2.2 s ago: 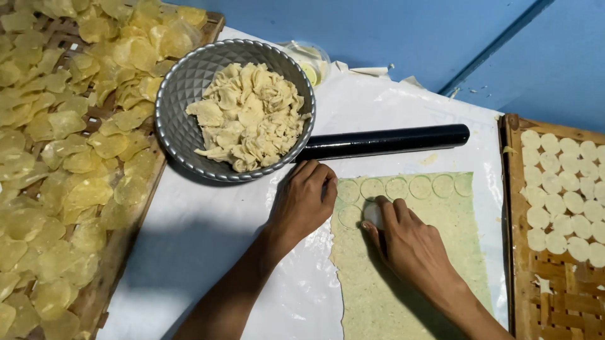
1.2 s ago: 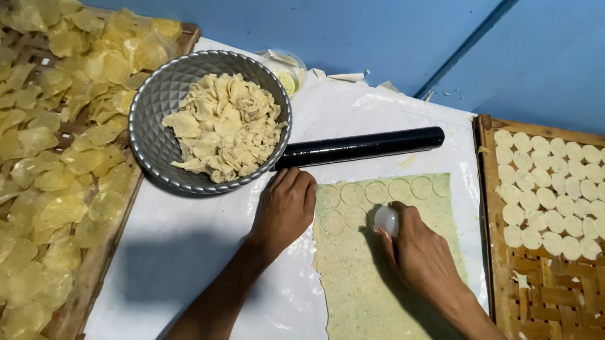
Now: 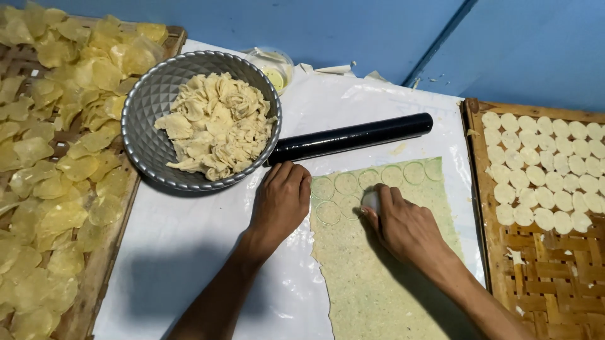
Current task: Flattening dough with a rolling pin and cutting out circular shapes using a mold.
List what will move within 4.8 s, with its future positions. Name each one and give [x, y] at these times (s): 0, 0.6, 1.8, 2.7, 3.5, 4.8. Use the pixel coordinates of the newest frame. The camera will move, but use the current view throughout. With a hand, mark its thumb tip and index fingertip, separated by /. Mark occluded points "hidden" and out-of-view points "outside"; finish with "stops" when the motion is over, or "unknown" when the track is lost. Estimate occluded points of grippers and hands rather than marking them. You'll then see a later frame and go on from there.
small translucent round mold: [372, 201] [348, 206] [400, 203] [392, 199] [416, 198] [444, 197]
right hand: [366, 210]/[376, 194] [339, 216]/[356, 200] [395, 210]/[406, 196] [385, 208]/[396, 195] [415, 208]/[419, 192] [442, 206]/[447, 189]

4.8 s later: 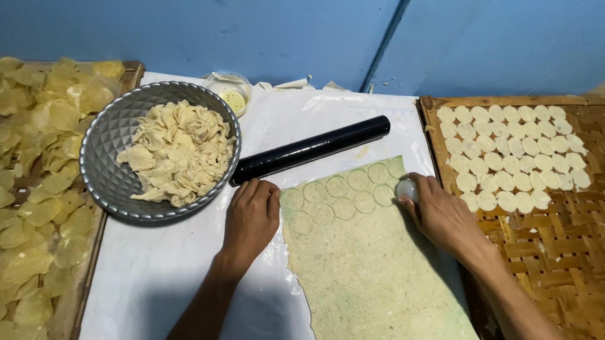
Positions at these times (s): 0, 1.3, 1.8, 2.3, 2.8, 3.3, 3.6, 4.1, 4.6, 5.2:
small translucent round mold: [406, 191] [339, 237] [303, 243] [301, 243] [313, 237] [330, 237] [324, 233] [324, 235] [323, 234] [355, 233]
right hand: [405, 200]/[409, 184] [334, 249]/[345, 225] [294, 255]/[312, 236] [293, 257]/[310, 231] [310, 244]/[319, 226] [324, 247]/[334, 223] [312, 243]/[334, 227] [314, 248]/[331, 226] [313, 246]/[329, 227] [351, 242]/[360, 220]

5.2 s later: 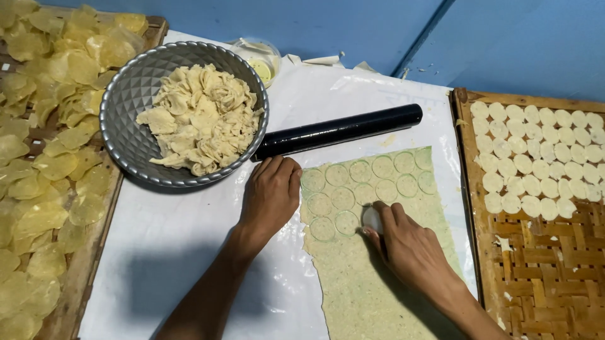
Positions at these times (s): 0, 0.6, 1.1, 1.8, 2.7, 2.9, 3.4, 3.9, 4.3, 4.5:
small translucent round mold: [372, 219] [365, 216] [364, 213] [399, 215] [387, 210] [388, 208] [387, 209] [414, 206] [410, 201] [410, 201]
right hand: [368, 228]/[377, 207] [358, 229]/[371, 207] [356, 224]/[369, 211] [394, 224]/[402, 203] [380, 221]/[391, 207] [380, 217]/[392, 204] [377, 217]/[392, 207] [414, 215]/[416, 196] [401, 210]/[414, 202] [403, 208]/[415, 200]

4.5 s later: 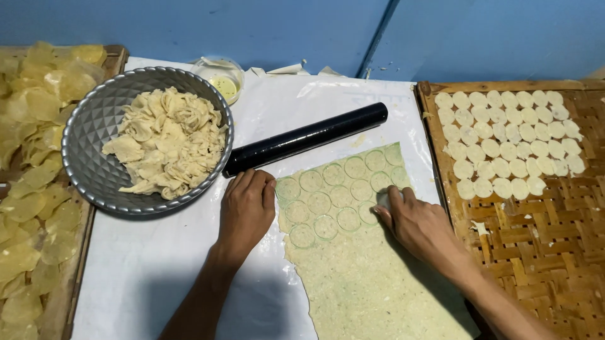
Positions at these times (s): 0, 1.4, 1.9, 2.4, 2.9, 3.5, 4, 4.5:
small translucent round mold: [385, 201] [407, 199] [407, 201] [332, 253] [306, 256] [303, 248] [303, 237] [301, 235]
left hand: [270, 182]/[271, 185] [272, 181]/[272, 184] [272, 182]/[273, 185] [266, 183]/[270, 187] [267, 182]/[271, 185] [277, 173]/[278, 177] [285, 160]/[286, 167] [283, 160]/[286, 166]
right hand: [379, 209]/[390, 199] [402, 208]/[415, 202] [404, 208]/[416, 205] [323, 267]/[333, 239] [296, 269]/[312, 243] [292, 261]/[312, 239] [294, 246]/[313, 228] [292, 247]/[307, 228]

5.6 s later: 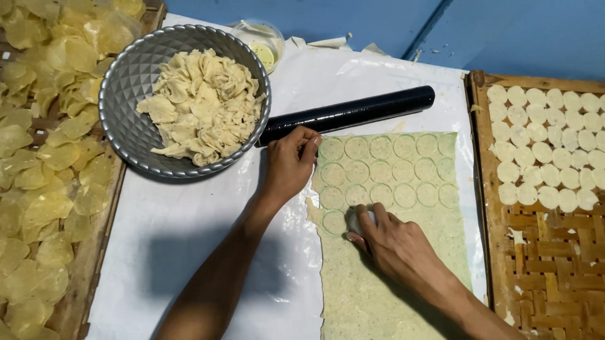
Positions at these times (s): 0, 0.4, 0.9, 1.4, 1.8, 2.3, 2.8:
small translucent round mold: [358, 222] [357, 216] [358, 218] [394, 224] [385, 219] stops
right hand: [350, 235]/[359, 209] [349, 228]/[362, 207] [347, 231]/[363, 213] [389, 235]/[396, 209] [377, 229]/[390, 213] [371, 225]/[386, 212] [373, 226]/[385, 212]

